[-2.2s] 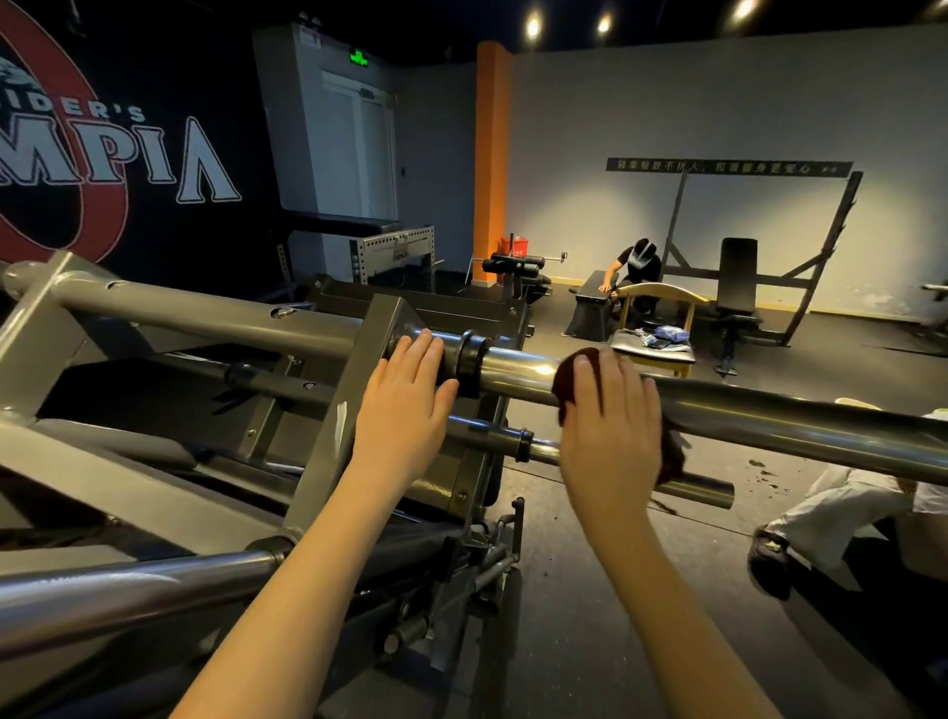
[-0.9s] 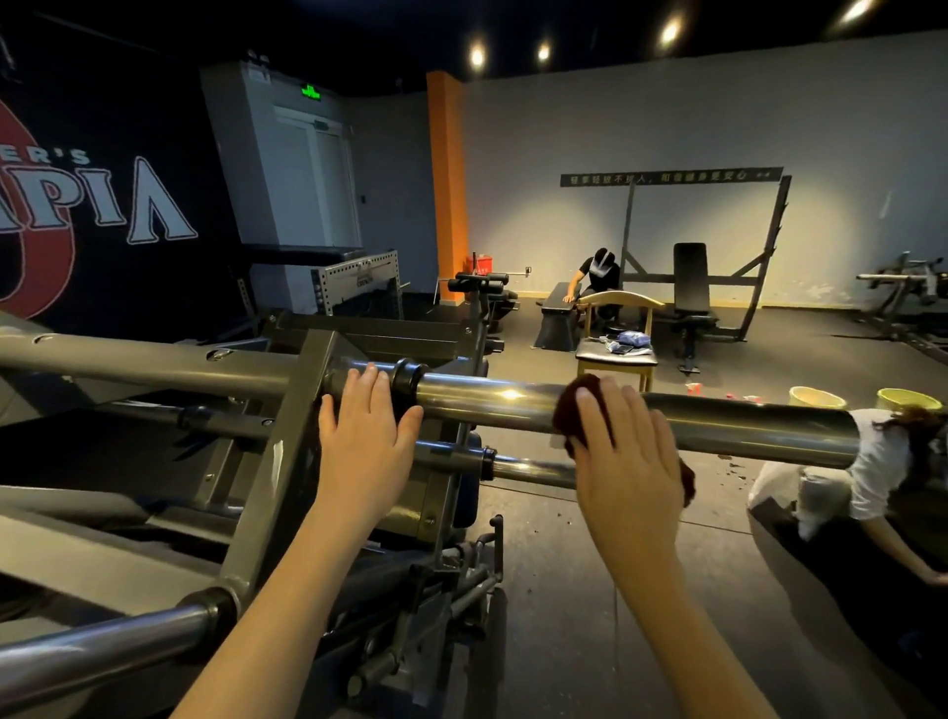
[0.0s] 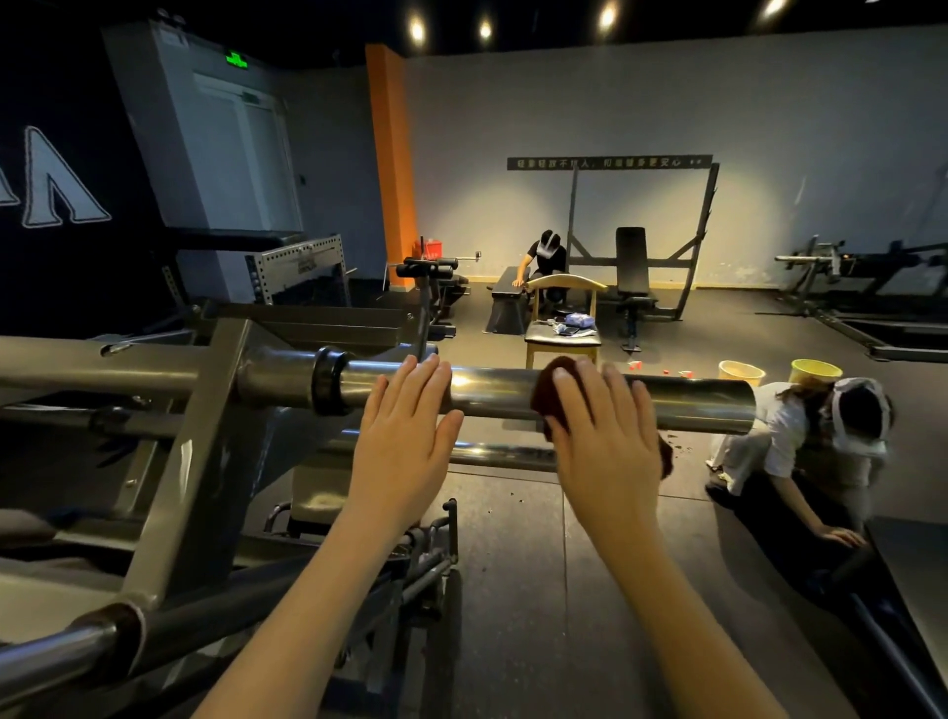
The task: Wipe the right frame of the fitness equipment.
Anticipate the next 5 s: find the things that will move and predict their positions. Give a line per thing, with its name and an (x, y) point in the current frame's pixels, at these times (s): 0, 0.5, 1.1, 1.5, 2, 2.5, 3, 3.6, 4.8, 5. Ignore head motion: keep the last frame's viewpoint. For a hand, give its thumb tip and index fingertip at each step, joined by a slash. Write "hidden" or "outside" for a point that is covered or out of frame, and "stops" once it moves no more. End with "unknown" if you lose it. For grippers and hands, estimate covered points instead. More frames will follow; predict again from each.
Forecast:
dark red cleaning cloth: (587, 406) (591, 403) (678, 390) (695, 385) (700, 378) (609, 401) (551, 392) (525, 405) (450, 538) (446, 556)
left hand: (454, 406)/(445, 367) (463, 409)/(447, 365) (458, 410)/(446, 369) (457, 411)/(447, 369) (458, 411)/(448, 370) (454, 412)/(447, 369) (443, 407)/(446, 362) (477, 394)/(458, 359) (408, 553)/(412, 528) (380, 529)/(402, 542)
right hand: (559, 416)/(570, 372) (571, 421)/(576, 371) (673, 398)/(688, 372) (700, 370)/(705, 357) (703, 361)/(710, 359) (518, 381)/(533, 370) (464, 387)/(482, 366) (517, 377)/(524, 352) (455, 474)/(457, 458) (460, 483)/(463, 466)

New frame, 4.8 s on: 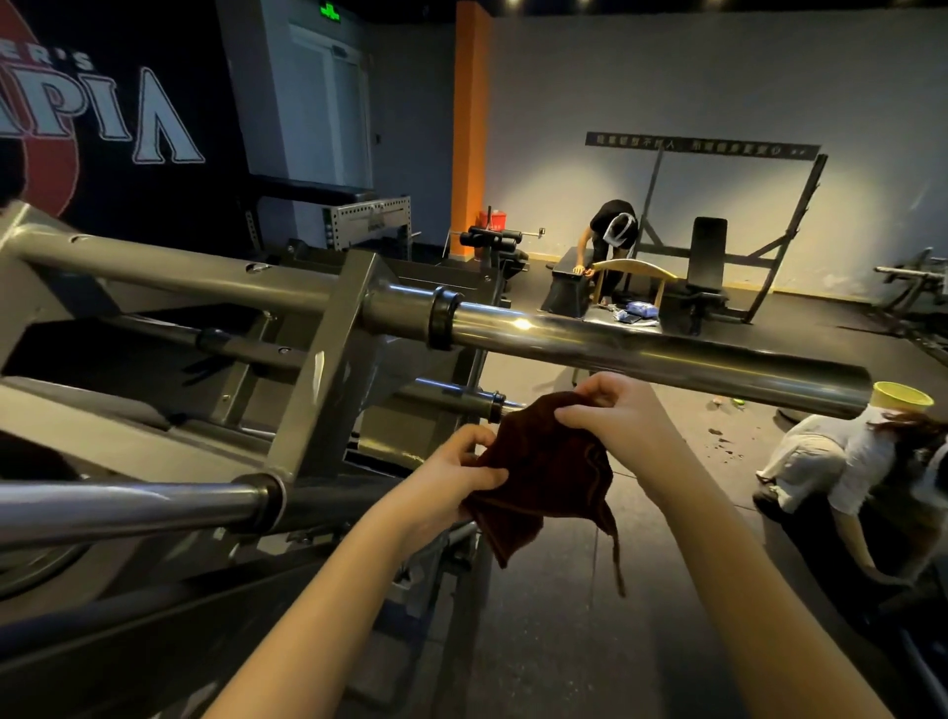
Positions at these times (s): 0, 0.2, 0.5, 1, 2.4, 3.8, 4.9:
dark red cleaning cloth: (545, 468) (538, 485) (527, 472) (492, 537) (454, 499) (308, 294) (336, 343)
left hand: (505, 475)/(509, 455) (481, 451)/(495, 468) (450, 448)/(449, 445) (484, 474)/(483, 453) (409, 452)/(408, 456) (307, 427)/(306, 386) (318, 430)/(303, 380)
right hand: (557, 413)/(560, 399) (558, 422)/(561, 409) (563, 438)/(563, 417) (498, 471)/(507, 441) (456, 432)/(465, 417) (325, 314)/(317, 288) (304, 313)/(285, 285)

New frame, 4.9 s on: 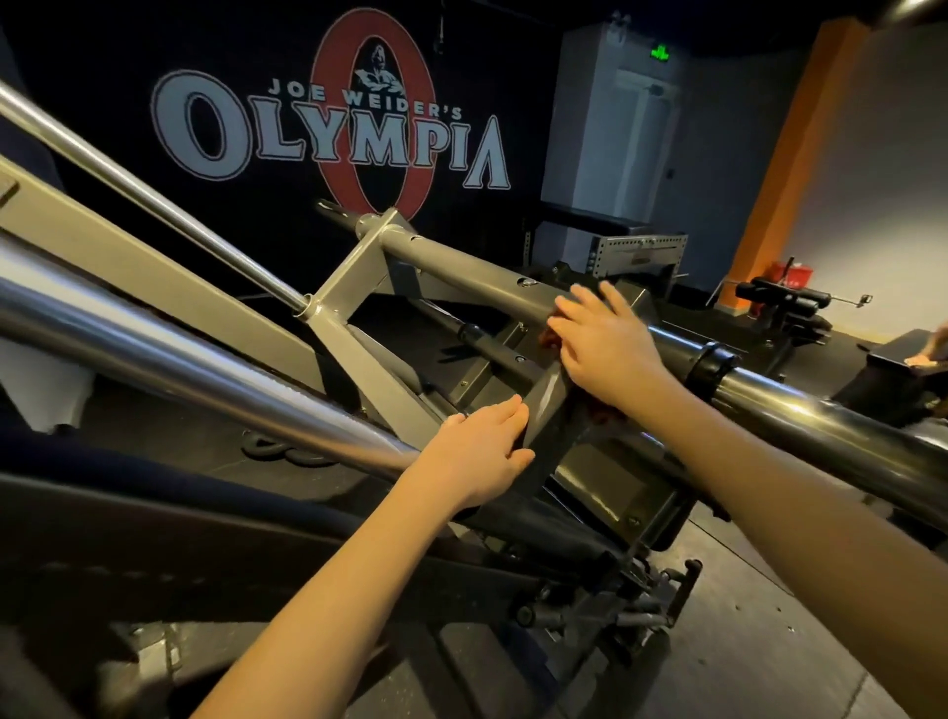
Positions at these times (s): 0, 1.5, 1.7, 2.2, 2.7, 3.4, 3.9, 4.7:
dark red cleaning cloth: (575, 371) (571, 390) (545, 409) (557, 412) (556, 425) (484, 373) (560, 386) hidden
left hand: (532, 449)/(533, 396) (580, 367)/(547, 336) (553, 395)/(526, 365) (572, 374)/(536, 352) (577, 412)/(527, 353) (498, 386)/(480, 365) (581, 400)/(547, 352) (598, 352)/(575, 302)
right hand: (555, 334)/(547, 305) (607, 338)/(584, 299) (608, 335)/(585, 296) (609, 344)/(586, 296) (606, 344)/(585, 297) (604, 344)/(586, 298) (600, 342)/(586, 298) (611, 321)/(601, 288)

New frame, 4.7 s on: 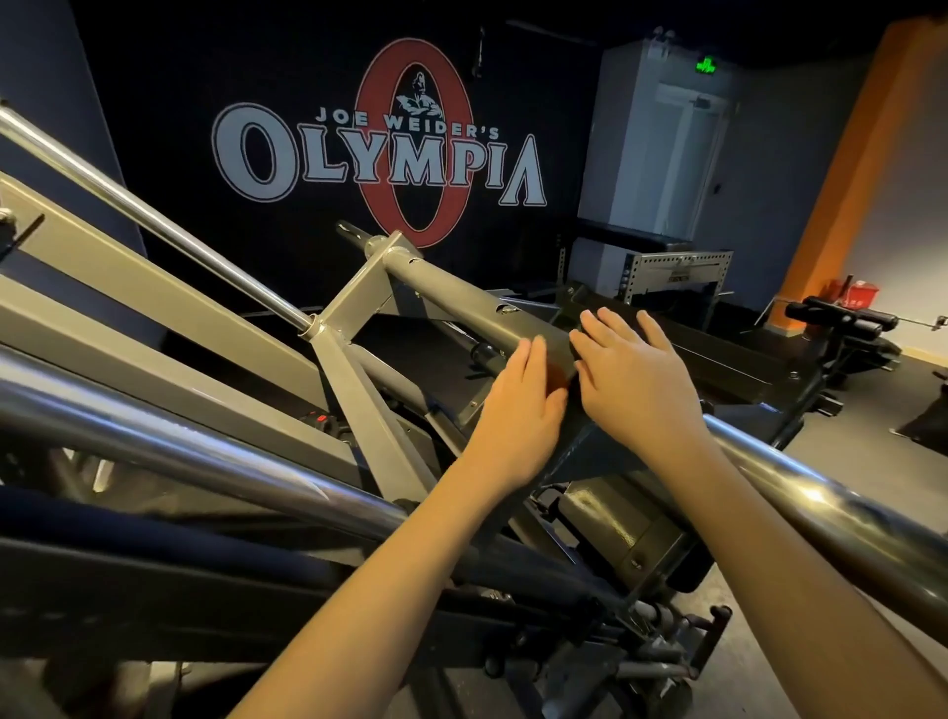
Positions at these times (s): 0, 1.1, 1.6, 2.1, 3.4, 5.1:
dark red cleaning cloth: hidden (500, 408) (563, 461) (550, 444) (517, 487) (522, 482)
left hand: (560, 388)/(540, 333) (490, 461)/(502, 413) (484, 464)/(499, 425) stops
right hand: (573, 355)/(568, 319) (522, 440)/(511, 406) (561, 453)/(584, 455) (531, 451)/(572, 432) (496, 523)/(514, 479) (503, 508)/(522, 465)

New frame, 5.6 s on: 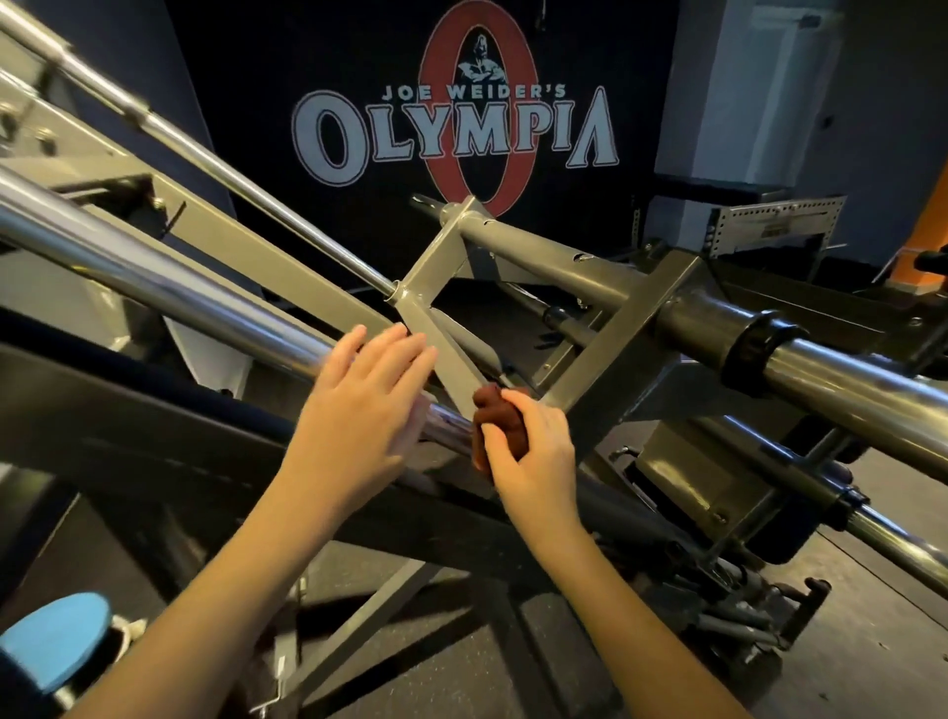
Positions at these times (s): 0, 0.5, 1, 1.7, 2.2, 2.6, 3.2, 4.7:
dark red cleaning cloth: (498, 421) (426, 391) (395, 383) (411, 403) (349, 375) (215, 308) stops
left hand: (428, 400)/(428, 357) (340, 370)/(330, 309) (345, 364)/(340, 303) (321, 377)/(327, 307) (170, 402)/(37, 321) (165, 399)/(28, 321) (166, 401)/(34, 321) (168, 404)/(36, 327)
right hand: (484, 426)/(494, 390) (420, 405)/(422, 357) (398, 412)/(391, 350) (409, 436)/(400, 382) (351, 414)/(339, 347) (224, 359)/(201, 285) (221, 367)/(188, 285) (223, 361)/(196, 283)

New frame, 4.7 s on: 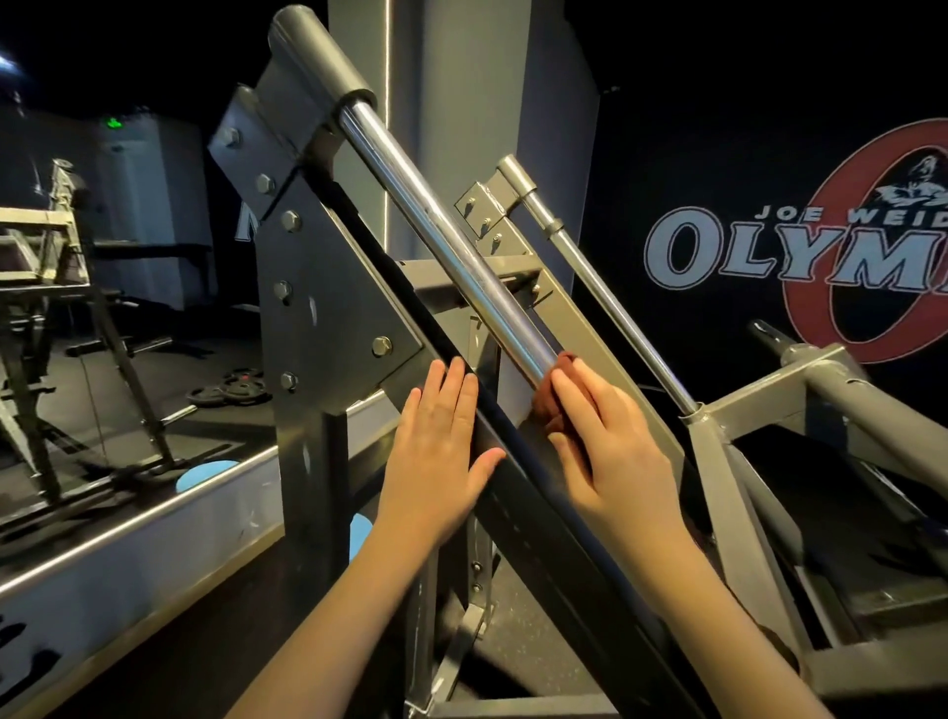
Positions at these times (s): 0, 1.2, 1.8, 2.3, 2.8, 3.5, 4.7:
dark red cleaning cloth: (557, 391) (464, 270) (403, 193) (393, 181) (423, 217) (420, 203) (485, 302)
left hand: (500, 441)/(464, 366) (417, 321)/(387, 258) (410, 308)/(367, 244) stops
right hand: (550, 432)/(556, 370) (452, 293)/(466, 238) (398, 230)/(395, 174) (388, 220)/(385, 166) (407, 249)/(408, 192) (403, 221)/(413, 179) (474, 346)/(486, 288)

